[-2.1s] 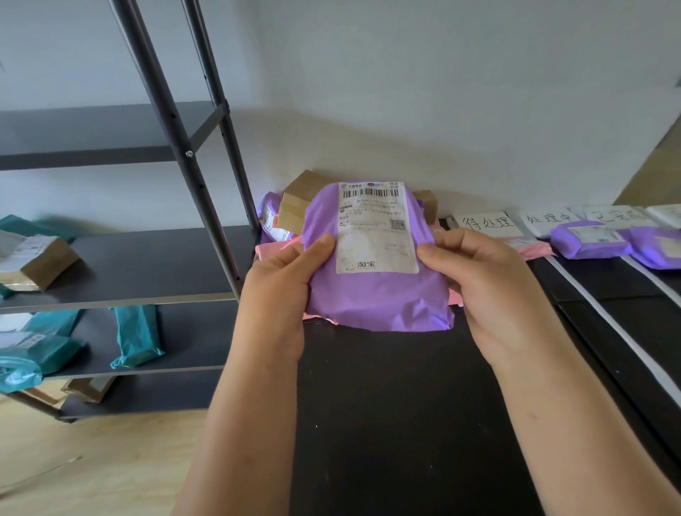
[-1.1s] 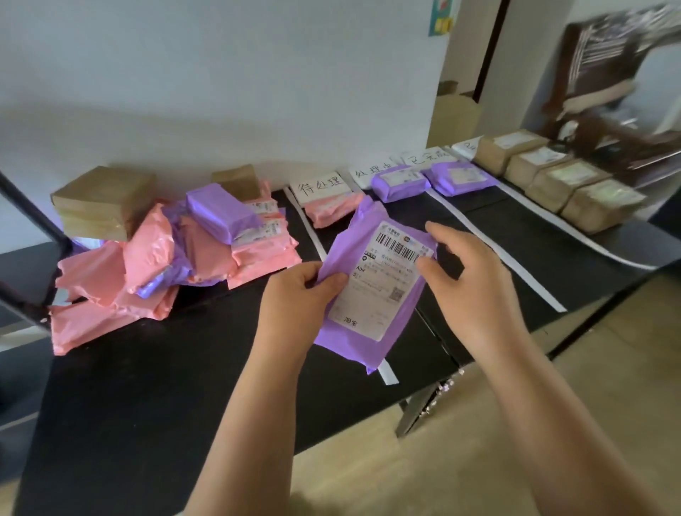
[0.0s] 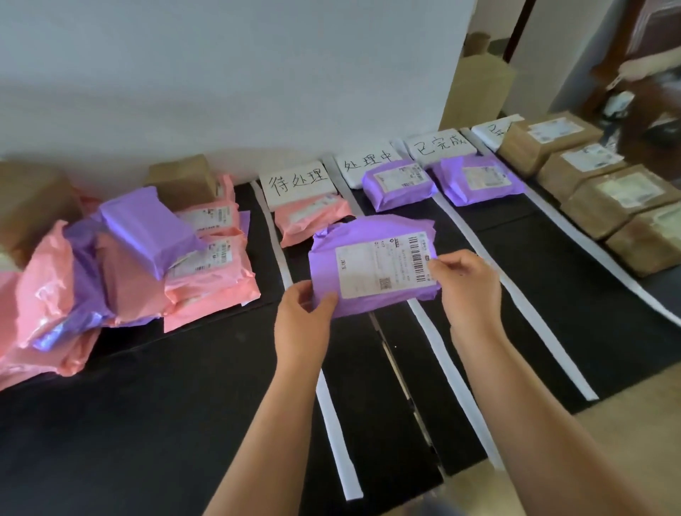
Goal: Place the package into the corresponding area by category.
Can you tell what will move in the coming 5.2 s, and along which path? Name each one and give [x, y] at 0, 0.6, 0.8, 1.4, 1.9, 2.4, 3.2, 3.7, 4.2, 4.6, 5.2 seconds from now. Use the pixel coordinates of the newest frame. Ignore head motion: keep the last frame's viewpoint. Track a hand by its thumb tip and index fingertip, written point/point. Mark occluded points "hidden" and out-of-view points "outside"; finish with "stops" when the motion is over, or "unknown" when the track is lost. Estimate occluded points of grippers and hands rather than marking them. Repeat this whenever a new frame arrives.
purple mailer bag with white label: [375, 266] [334, 251] stops
purple mailer bag with white label: [151, 231] [151, 231] [151, 231] [151, 231] [151, 231] [151, 231] [149, 228] [134, 227] [51, 270] outside outside
left hand: [331, 291]/[311, 278] [308, 276]/[297, 275] [305, 272]/[299, 269] [295, 292]/[285, 278] [234, 352]/[220, 331] [110, 348]/[112, 324] [137, 269]/[138, 253] [114, 255]/[106, 241] outside outside outside
right hand: [429, 263]/[432, 266] [364, 248]/[362, 240] [358, 251]/[357, 245] [361, 278]/[360, 264] [309, 315]/[306, 299] [190, 307]/[191, 290] [171, 239]/[183, 237] [153, 239]/[156, 224] [46, 290]/[40, 243] outside outside

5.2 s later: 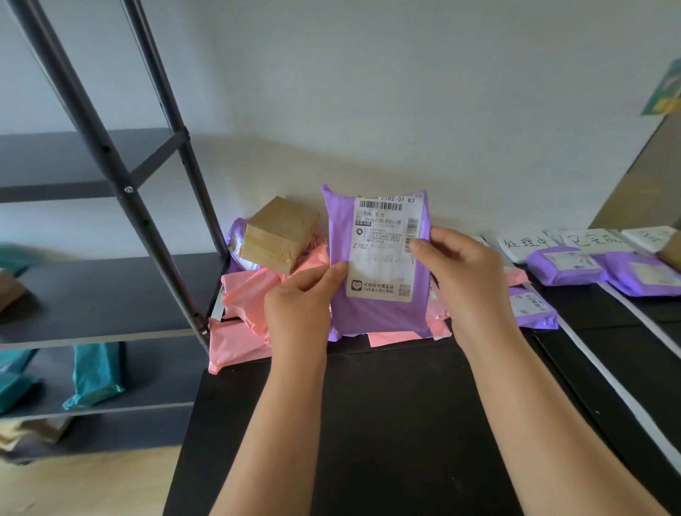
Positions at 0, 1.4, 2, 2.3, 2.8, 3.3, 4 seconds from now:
purple mailer bag with white label: [379, 264] [375, 266] [400, 297] [471, 321] outside outside outside
left hand: [343, 266]/[344, 265] [324, 251]/[332, 263] [362, 299]/[366, 295] [436, 308]/[446, 305] outside outside outside
right hand: [412, 241]/[405, 238] [411, 247]/[406, 251] [439, 308]/[436, 305] [542, 309]/[553, 286] outside outside outside

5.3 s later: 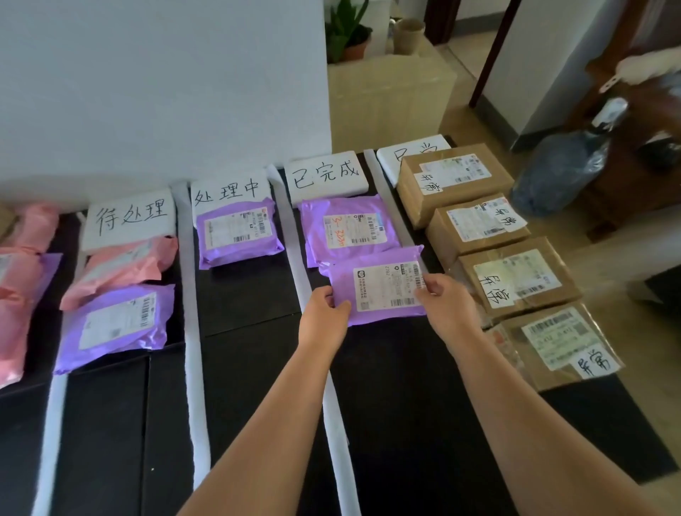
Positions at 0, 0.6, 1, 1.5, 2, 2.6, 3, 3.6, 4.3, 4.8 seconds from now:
purple mailer bag with white label: [379, 286] [365, 281] [366, 278] [361, 273] stops
left hand: [343, 302]/[337, 289] [334, 294]/[330, 278] [333, 302]/[321, 282] [291, 360]/[257, 331] [103, 505]/[70, 465] outside outside outside outside outside
right hand: [416, 288]/[416, 278] [390, 280]/[397, 263] [397, 289]/[410, 264] [369, 314]/[372, 289] [213, 419]/[219, 373] outside outside outside outside outside

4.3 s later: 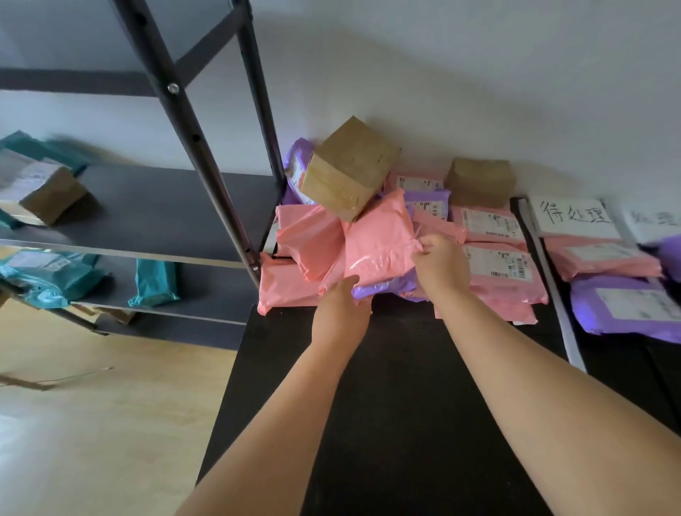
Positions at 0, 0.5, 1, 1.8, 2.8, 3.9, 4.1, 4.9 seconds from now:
pink mailer bag with white label: [380, 240] [429, 262] [515, 321] [668, 305] [653, 290] outside outside outside
left hand: [364, 295]/[356, 276] [414, 317]/[399, 285] [510, 311]/[547, 334] outside/[644, 311] outside outside outside outside
right hand: [420, 250]/[414, 250] [489, 250]/[484, 238] outside/[680, 308] outside outside outside outside outside

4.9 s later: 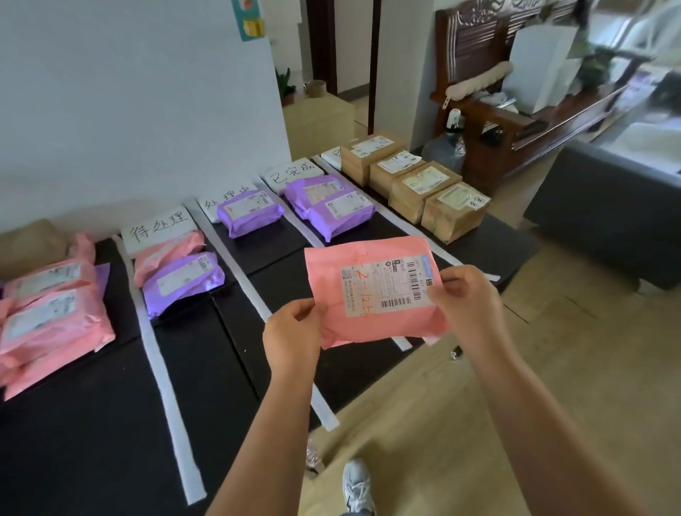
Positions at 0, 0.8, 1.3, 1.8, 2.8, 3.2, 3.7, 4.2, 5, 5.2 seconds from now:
pink mailer bag with white label: [377, 290] [374, 247] [368, 242] [351, 244] stops
left hand: [319, 300]/[319, 299] [348, 253]/[346, 247] [357, 259]/[348, 251] [319, 256]/[302, 244] outside outside outside outside outside outside
right hand: [431, 286]/[435, 275] [408, 241]/[402, 228] [399, 229]/[392, 225] [354, 223]/[350, 215] [61, 483]/[52, 442] outside outside outside outside outside

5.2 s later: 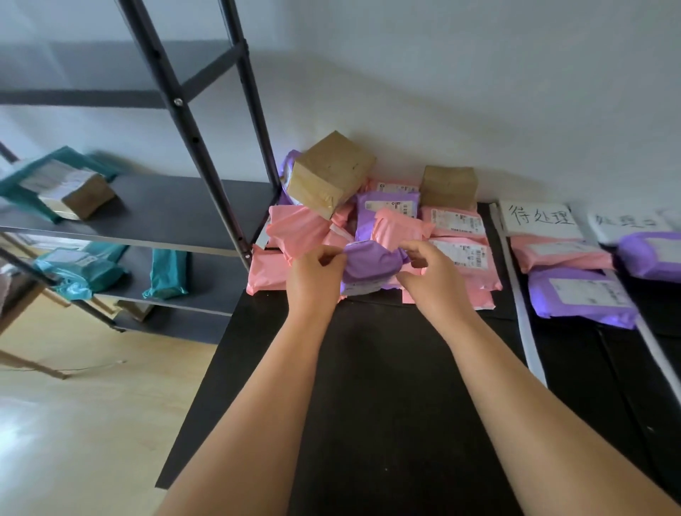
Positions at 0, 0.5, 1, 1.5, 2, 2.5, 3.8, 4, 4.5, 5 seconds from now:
purple mailer bag with white label: [371, 266] [399, 275] [392, 252] [396, 247] [404, 237] [426, 244] [434, 294] [456, 327] [557, 331] [605, 352]
left hand: [338, 254]/[345, 251] [351, 217]/[362, 223] [353, 219]/[355, 223] [334, 189]/[344, 213] [322, 182]/[337, 190] [370, 223]/[370, 233] [390, 260]/[402, 250] [421, 276]/[430, 266] [497, 303]/[487, 297] [568, 344]/[561, 340]
right hand: [396, 269]/[397, 247] [447, 247]/[443, 227] [464, 193]/[473, 173] [440, 224]/[442, 221] [451, 210]/[453, 212] [465, 200]/[455, 217] [505, 287]/[516, 264] [544, 329]/[542, 321] [661, 349]/[655, 355] [663, 363]/[661, 358]

